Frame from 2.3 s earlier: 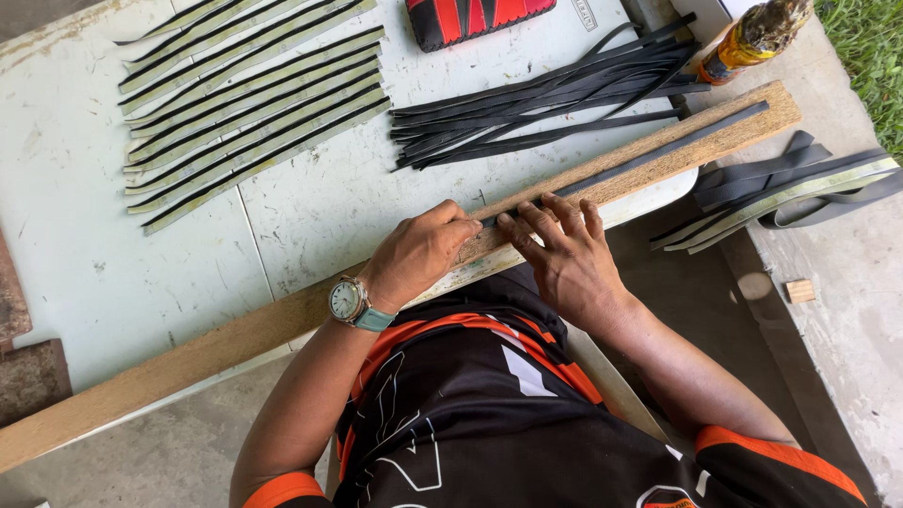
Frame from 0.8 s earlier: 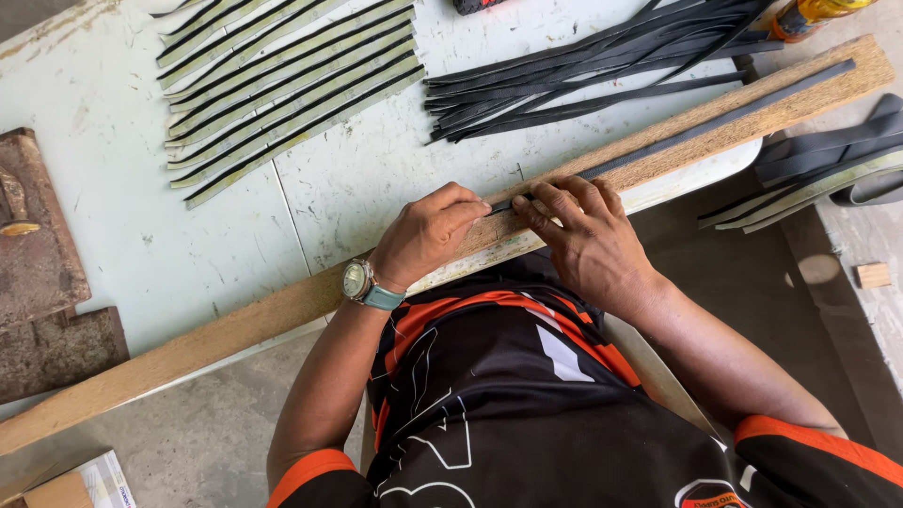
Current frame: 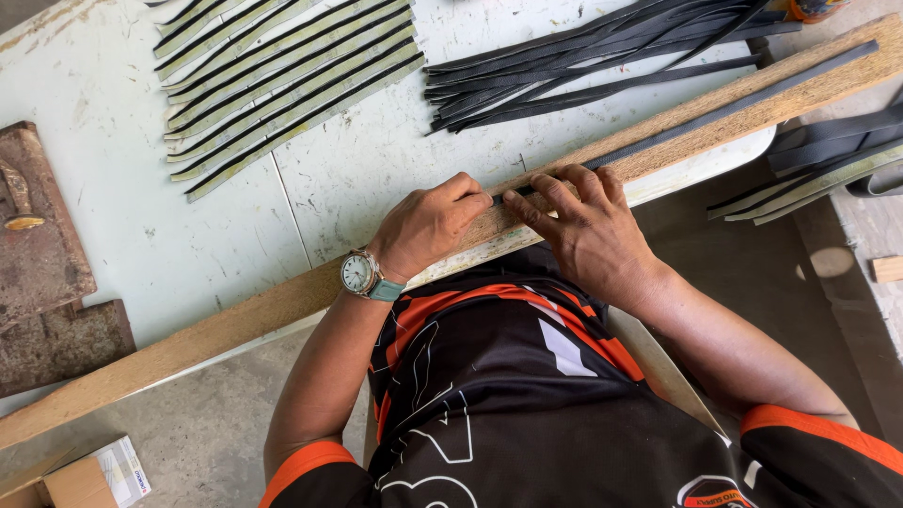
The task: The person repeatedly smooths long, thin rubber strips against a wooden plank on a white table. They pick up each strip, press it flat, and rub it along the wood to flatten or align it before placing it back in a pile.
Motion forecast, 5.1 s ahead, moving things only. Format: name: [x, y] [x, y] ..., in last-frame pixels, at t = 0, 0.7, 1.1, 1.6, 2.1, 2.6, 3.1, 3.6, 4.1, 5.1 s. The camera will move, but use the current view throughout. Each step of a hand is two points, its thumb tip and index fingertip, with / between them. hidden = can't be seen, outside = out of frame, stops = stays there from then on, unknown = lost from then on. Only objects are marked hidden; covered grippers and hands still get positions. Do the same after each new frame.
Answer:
black rubber strip: [677, 131] [679, 118] [660, 118] [633, 128] [621, 126] [665, 106] [630, 127] [639, 124] [638, 121] [588, 102]
left hand: [478, 213]/[487, 202] [503, 233]/[490, 188] [499, 232]/[491, 184] [487, 228]/[499, 185] [501, 228]/[504, 187] [705, 138]/[700, 90] [565, 219]/[552, 160] [502, 198]/[490, 181] [514, 199]/[508, 178] [449, 160]/[449, 144]
right hand: [552, 229]/[507, 196] [535, 230]/[499, 184] [581, 228]/[544, 171] [676, 178]/[681, 114] [834, 92]/[847, 34] [844, 82]/[862, 21] [838, 80]/[845, 28] [853, 68]/[847, 38] [853, 64]/[841, 42] [754, 29]/outside

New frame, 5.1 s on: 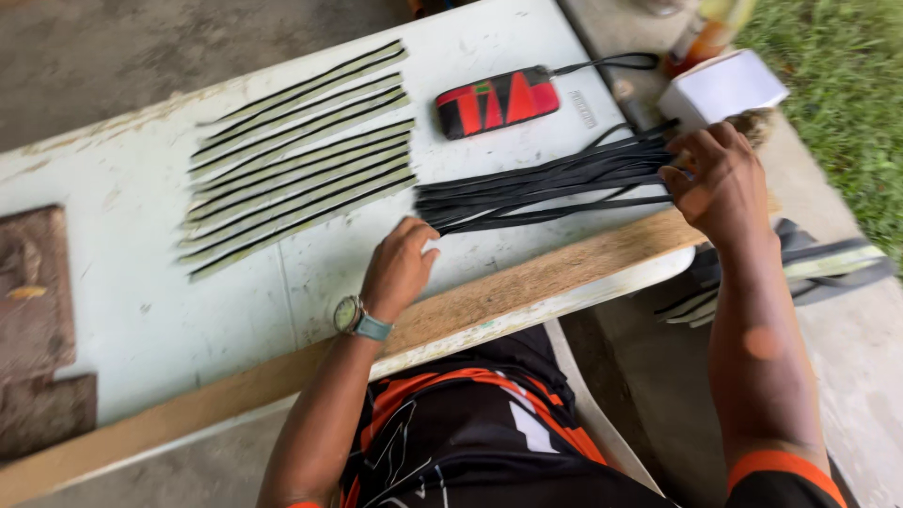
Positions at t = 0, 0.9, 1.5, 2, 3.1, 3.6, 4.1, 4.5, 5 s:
black rubber strip: [553, 213] [657, 188] stops
green and black rubber strip: [302, 226] [312, 204] [339, 234] [362, 242] [427, 260] [463, 237] [465, 269] [480, 285] [514, 280]
green and black rubber strip: [293, 213] [293, 213] [309, 215] [310, 223] [328, 225] stops
green and black rubber strip: [292, 200] [292, 200] [309, 201] [306, 210] [329, 213] stops
left hand: [436, 251]/[436, 238] [442, 283]/[441, 272] [395, 229]/[382, 185] [370, 213]/[366, 201] [427, 245]/[427, 221] [455, 214]/[456, 200] [364, 292]/[359, 280] [362, 329]/[361, 323] [427, 284]/[423, 268]
right hand: [668, 173]/[677, 153] [429, 164]/[404, 167] [438, 214]/[427, 208] [458, 237]/[452, 225] [503, 244]/[497, 240] [523, 295]/[495, 225] [633, 250]/[614, 234] [627, 244]/[614, 233] [640, 232]/[629, 222]

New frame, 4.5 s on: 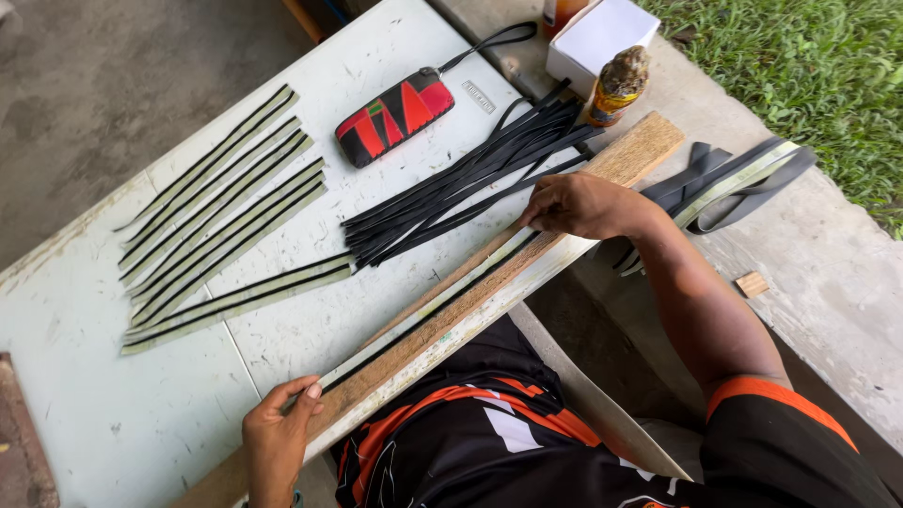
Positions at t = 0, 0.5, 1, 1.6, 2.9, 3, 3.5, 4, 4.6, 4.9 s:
green and black rubber strip: [423, 306] [442, 296] [439, 307] [437, 326] [402, 337] [398, 339] [399, 337] [398, 337] [406, 334] [397, 338]
left hand: [315, 388]/[315, 382] [347, 334]/[340, 319] [489, 263]/[490, 250] [409, 237]/[407, 249] [532, 245]/[525, 224] [528, 246]/[525, 225] [530, 243]/[535, 228] [527, 239]/[534, 231] [524, 245]/[535, 232] [515, 253]/[515, 249]
right hand: [533, 230]/[519, 223] [541, 215]/[530, 208] [525, 251]/[515, 237] [527, 253]/[521, 242] [552, 223]/[540, 212] [550, 225]/[543, 215] [559, 228]/[551, 218] [561, 233]/[548, 220] [593, 252]/[545, 210] [587, 259]/[542, 216]

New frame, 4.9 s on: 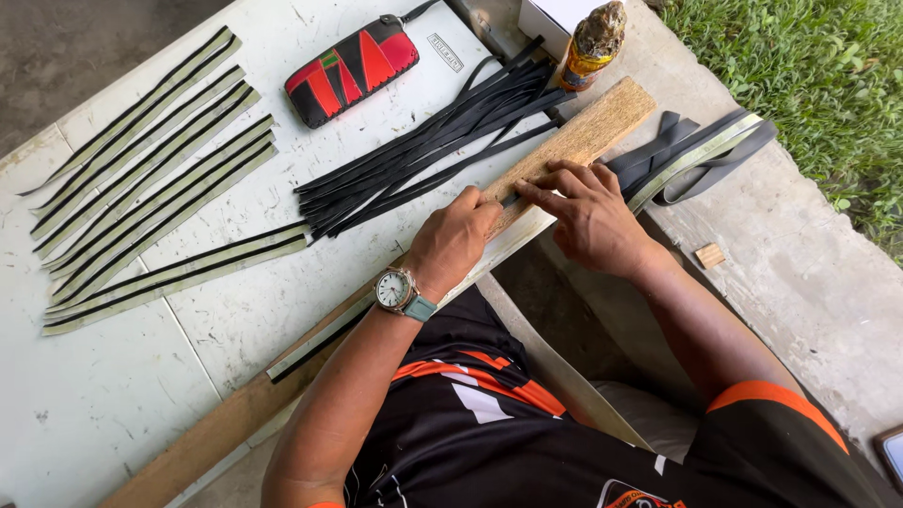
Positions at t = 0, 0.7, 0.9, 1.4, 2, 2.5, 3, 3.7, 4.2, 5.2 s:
green and black rubber strip: [367, 309] [370, 303] [374, 306] [343, 318] [341, 320] [444, 236] [441, 240] [420, 255] [419, 253] [400, 264]
left hand: [490, 221]/[490, 217] [492, 219]/[485, 219] [488, 223]/[489, 218] [459, 239]/[466, 223] [459, 238]/[464, 227] [426, 253]/[436, 241] [417, 253]/[430, 244] [399, 271]/[408, 262] [400, 269]/[408, 258] [381, 284]/[392, 270]
right hand: [563, 228]/[519, 183] [532, 223]/[503, 192] [561, 204]/[532, 176] [543, 236]/[499, 195] [523, 235]/[485, 205] [509, 250]/[469, 212] [494, 259]/[453, 224] [473, 273]/[439, 239] [470, 273]/[428, 240] [454, 279]/[405, 252]

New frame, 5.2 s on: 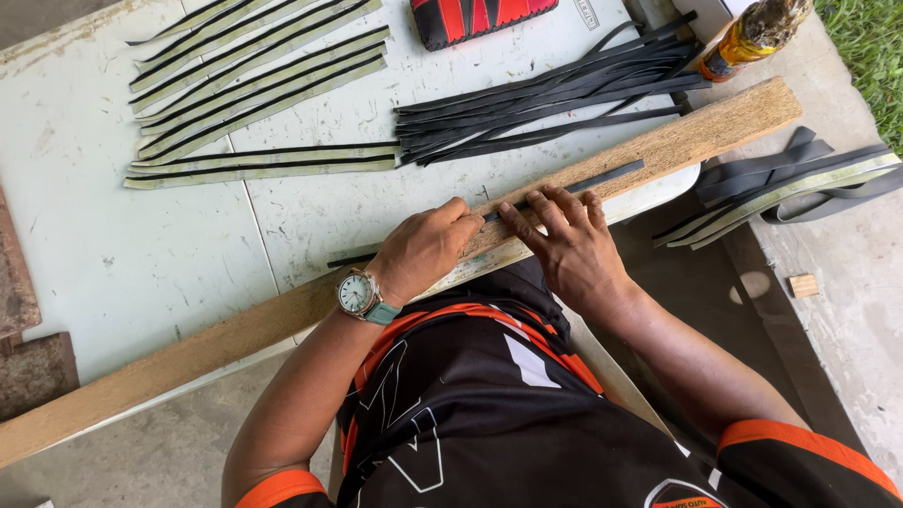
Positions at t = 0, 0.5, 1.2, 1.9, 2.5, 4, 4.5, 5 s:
green and black rubber strip: [490, 216] [494, 209] [591, 179] [601, 177] [578, 186] [623, 175] stops
left hand: [466, 231]/[479, 220] [469, 232]/[476, 214] [569, 189]/[576, 179] [547, 205]/[557, 190] [522, 225]/[527, 203] [545, 211]/[554, 202] [524, 225]/[535, 210] [518, 221]/[528, 211]
right hand: [539, 244]/[500, 204] [604, 227]/[560, 177] [700, 169]/[683, 133] [618, 214]/[583, 175] [613, 229]/[577, 180] [609, 229]/[583, 190] [598, 235]/[573, 189] [586, 239]/[561, 196]

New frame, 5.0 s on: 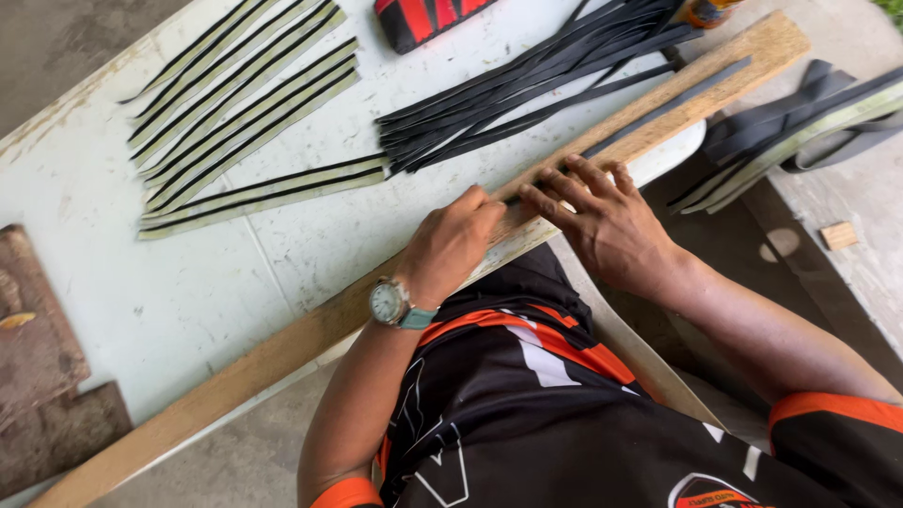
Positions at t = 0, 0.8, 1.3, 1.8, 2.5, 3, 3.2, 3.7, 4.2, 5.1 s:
green and black rubber strip: [588, 152] [575, 159] [573, 169] [584, 161] [582, 160] [578, 164] [576, 163] [588, 145] [591, 146] [577, 140]
left hand: [490, 216]/[499, 205] [460, 236]/[467, 223] [445, 250]/[453, 236] [435, 245]/[448, 233] [444, 255]/[446, 246] [426, 265]/[436, 254] [426, 264]/[435, 254] [413, 276]/[421, 252] [454, 289]/[430, 231] [438, 281]/[428, 232]
right hand: [563, 225]/[530, 185] [528, 240]/[489, 206] [516, 262]/[474, 220] [506, 252]/[455, 220] [554, 244]/[536, 196] [489, 277]/[452, 244] [490, 277]/[445, 247] [474, 265]/[443, 234] [474, 270]/[444, 226] [657, 128]/[648, 73]

